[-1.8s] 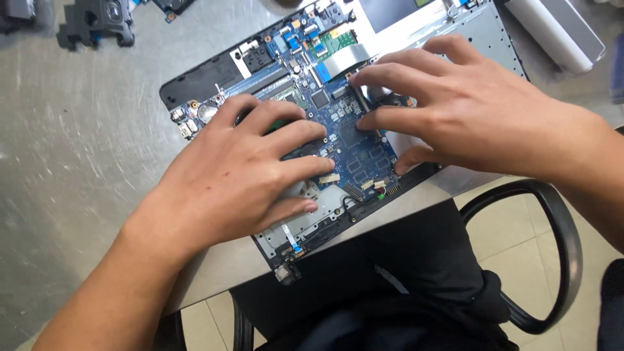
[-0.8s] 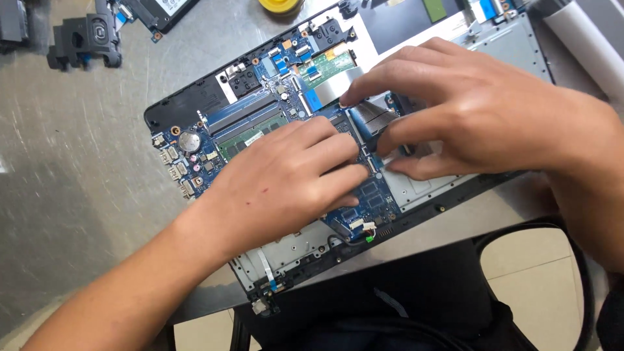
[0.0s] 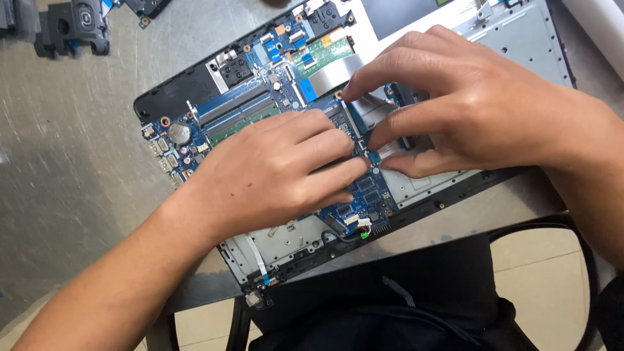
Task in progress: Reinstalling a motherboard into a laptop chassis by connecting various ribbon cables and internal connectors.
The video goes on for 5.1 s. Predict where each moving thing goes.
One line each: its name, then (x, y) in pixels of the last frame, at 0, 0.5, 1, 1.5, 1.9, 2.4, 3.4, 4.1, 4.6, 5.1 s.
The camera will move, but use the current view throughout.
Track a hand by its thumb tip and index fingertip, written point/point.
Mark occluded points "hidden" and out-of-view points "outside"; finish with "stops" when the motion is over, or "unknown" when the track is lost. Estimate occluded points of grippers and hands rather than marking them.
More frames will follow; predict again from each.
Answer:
narrow white ribbon cable with blue tab: (386, 153) (385, 155) (383, 157) (381, 157) (381, 157) (380, 157) (380, 164) (378, 159) (374, 151) (373, 150)
left hand: (365, 192)/(344, 166) (362, 194)/(348, 166) (362, 198)/(345, 166) (362, 196)/(346, 165) (361, 197)/(346, 166) (360, 197)/(347, 166) (353, 197)/(353, 174) stops
right hand: (379, 158)/(383, 139) (375, 148)/(383, 142) (371, 150)/(379, 151) (376, 154)/(390, 143) (377, 153)/(391, 144) (379, 161)/(385, 152) (395, 185)/(392, 163) (382, 169)/(383, 158) (373, 148)/(386, 147) (373, 146)/(385, 149)

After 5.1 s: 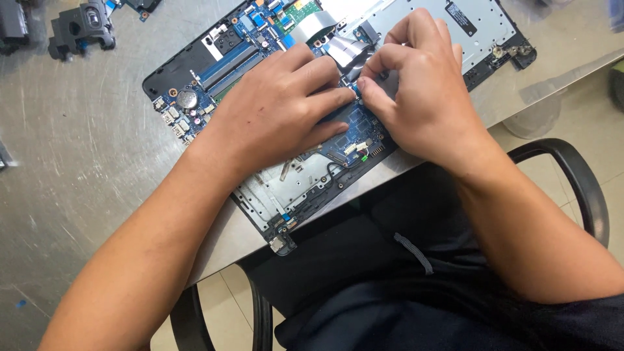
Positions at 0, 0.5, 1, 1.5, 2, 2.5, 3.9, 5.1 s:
left hand: (347, 124)/(342, 98) (348, 122)/(350, 94) (350, 123)/(349, 92) (347, 121)/(348, 92) (347, 121)/(353, 89) (347, 101)/(343, 69) (331, 83)/(325, 52) (334, 86)/(323, 51)
right hand: (357, 81)/(367, 81) (370, 91)/(364, 85) (375, 86)/(366, 79) (373, 91)/(364, 83) (373, 92)/(364, 85) (391, 79)/(388, 50) (372, 62)/(346, 35) (362, 74)/(344, 42)

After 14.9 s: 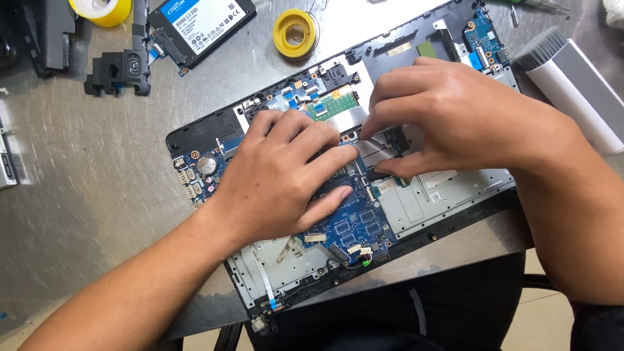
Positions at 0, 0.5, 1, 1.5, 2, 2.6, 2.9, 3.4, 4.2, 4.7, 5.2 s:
left hand: (351, 188)/(349, 152) (350, 189)/(344, 153) (351, 189)/(344, 155) (350, 189)/(346, 154) (351, 189)/(346, 154) (352, 188)/(346, 153) (351, 189)/(347, 153) (352, 188)/(346, 153) (351, 188)/(347, 153) (351, 188)/(347, 154) (351, 175)/(350, 159)

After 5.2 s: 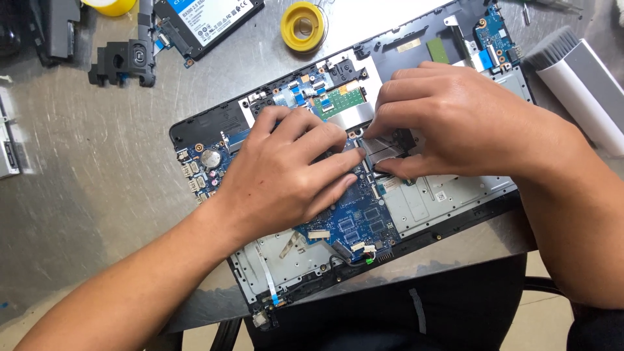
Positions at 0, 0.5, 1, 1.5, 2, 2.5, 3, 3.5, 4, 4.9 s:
left hand: (356, 172)/(355, 155) (355, 173)/(353, 157) (354, 174)/(357, 154) (355, 173)/(367, 148) (360, 191)/(378, 149) (378, 216)/(387, 155) (377, 216)/(384, 156) (380, 214)/(388, 158) (378, 209)/(383, 159) (367, 205)/(378, 172)
right hand: (378, 166)/(376, 139) (379, 167)/(377, 140) (378, 165)/(376, 141) (409, 155)/(401, 120) (418, 157)/(402, 123) (406, 206)/(451, 204) (405, 209)/(461, 216) (406, 213)/(465, 225) (399, 223)/(444, 220) (415, 199)/(420, 181)

